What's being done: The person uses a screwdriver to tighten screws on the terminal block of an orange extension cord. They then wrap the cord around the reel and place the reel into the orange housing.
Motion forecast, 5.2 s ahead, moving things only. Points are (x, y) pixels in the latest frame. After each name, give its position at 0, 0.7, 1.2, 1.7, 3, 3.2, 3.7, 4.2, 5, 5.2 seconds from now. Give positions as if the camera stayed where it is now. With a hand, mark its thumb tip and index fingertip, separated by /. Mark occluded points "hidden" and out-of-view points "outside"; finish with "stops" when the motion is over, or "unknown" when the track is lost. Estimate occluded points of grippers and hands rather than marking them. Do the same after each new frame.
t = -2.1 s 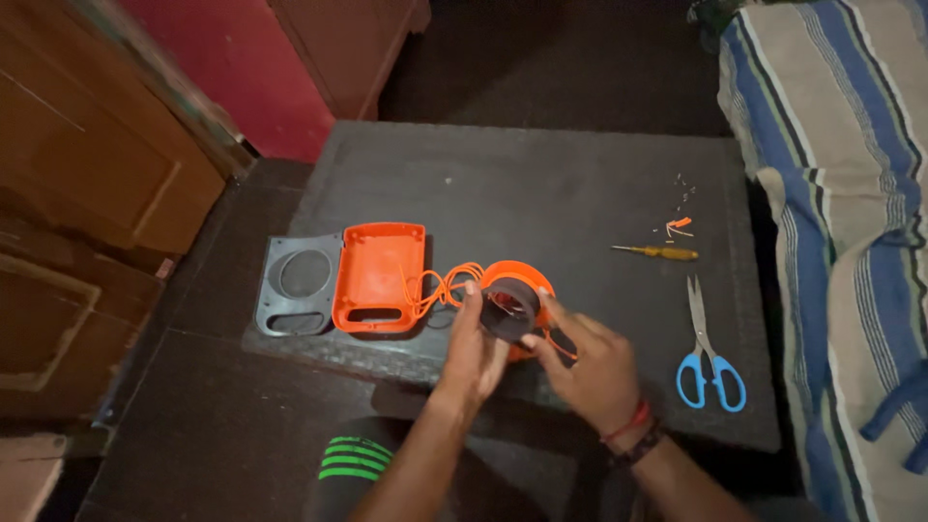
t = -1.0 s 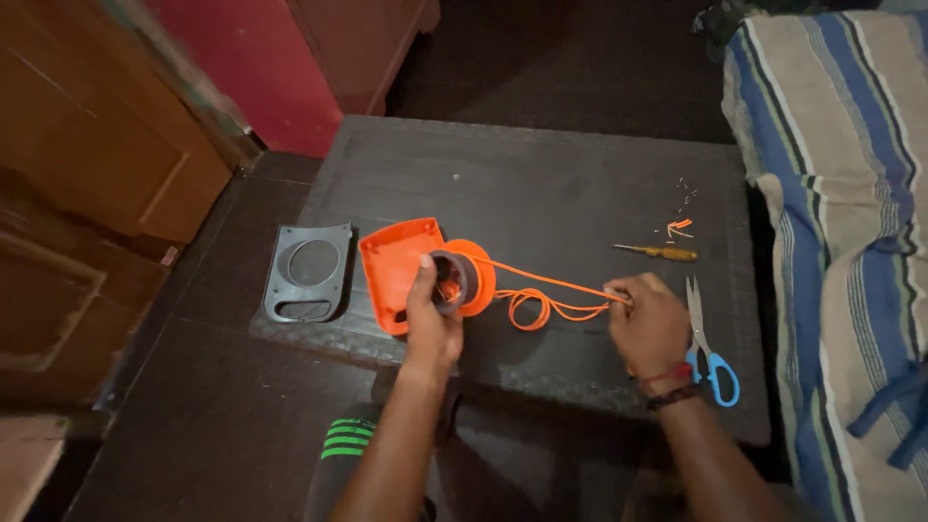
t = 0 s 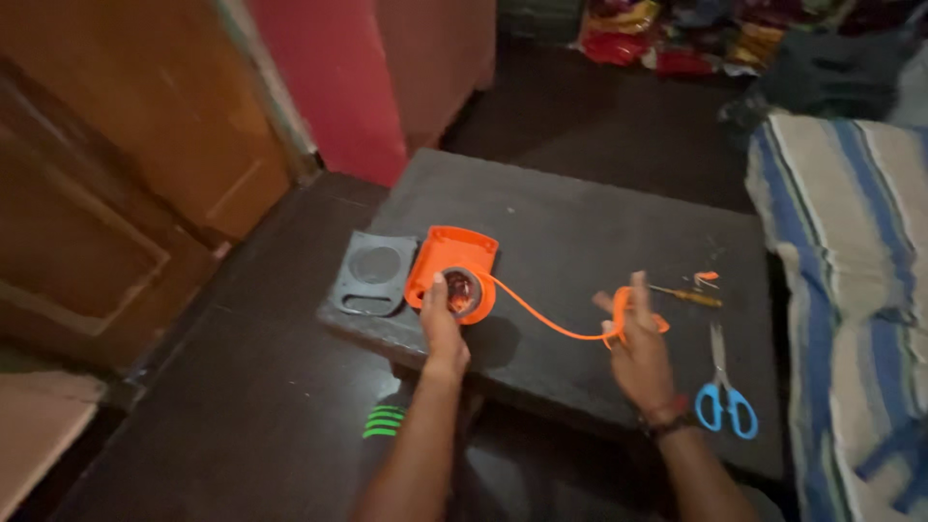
orange cord reel: (468, 296) (532, 342) (532, 334) (533, 324) (537, 348) stops
dark plastic reel hub: (461, 290) (528, 326) (529, 318) (530, 310) (535, 333) stops
orange cord with plug: (616, 316) (603, 328) (603, 328) (603, 328) (696, 435) outside (721, 407) (667, 419) (696, 413) (709, 385)
blue-handled scissors: (722, 387) (722, 387) (677, 352) (594, 234) (575, 229) stops
left hand: (433, 273)/(450, 269) (519, 306)/(490, 295) (548, 314)/(529, 286) (529, 289)/(526, 275) (576, 410)/(553, 410) (577, 393)/(558, 390) (725, 487)/(736, 450) (668, 405)/(662, 390) (543, 322)/(515, 288) (675, 430)/(678, 363)
right hand: (605, 317)/(637, 266) (627, 397)/(624, 337) (649, 366)/(693, 358) (584, 254)/(603, 239) outside outside (846, 391)/(847, 393) (702, 435)/(679, 451) outside/(910, 439) (831, 406)/(800, 399)

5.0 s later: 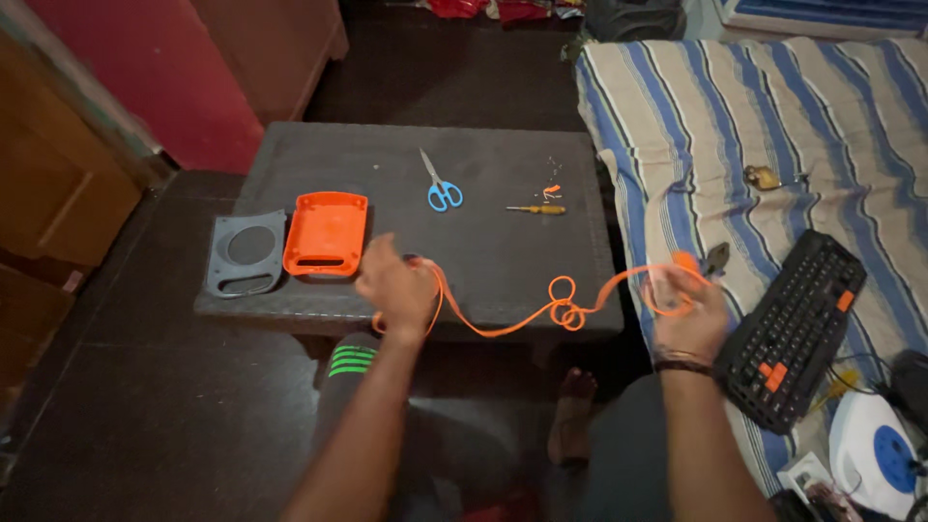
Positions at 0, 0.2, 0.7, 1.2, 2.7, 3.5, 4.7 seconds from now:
orange cord reel: (425, 276) (425, 276) (425, 276) (425, 276) (425, 276) (424, 269) (432, 248)
dark plastic reel hub: (413, 262) (413, 262) (413, 262) (413, 262) (413, 262) hidden (478, 256)
orange cord with plug: (566, 307) (571, 284) (530, 286) (543, 268) (540, 239) stops
left hand: (425, 261)/(394, 237) (542, 318)/(532, 265) (511, 264)/(527, 274) (412, 234)/(434, 254) (399, 247)/(378, 246) (441, 280)/(407, 263) (417, 249)/(426, 232)
right hand: (721, 284)/(700, 280) (643, 269)/(621, 269) (649, 267)/(631, 270) (630, 269)/(621, 271) (496, 295)/(502, 267) (453, 279)/(456, 266) (490, 241)/(472, 256)

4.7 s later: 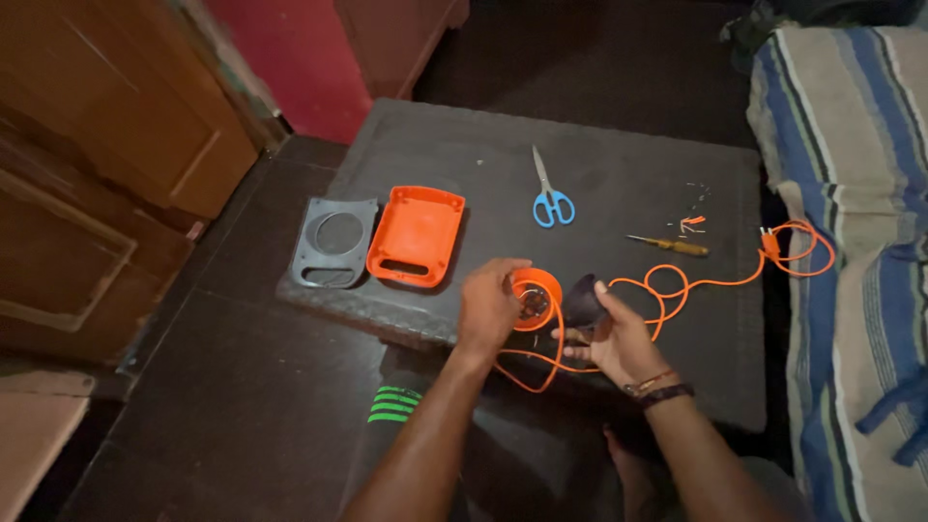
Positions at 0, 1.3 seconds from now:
dark plastic reel hub: (584, 303) (606, 310)
left hand: (508, 280)/(523, 261) (518, 287)/(533, 284)
right hand: (602, 285)/(574, 296) (569, 325)/(576, 283)

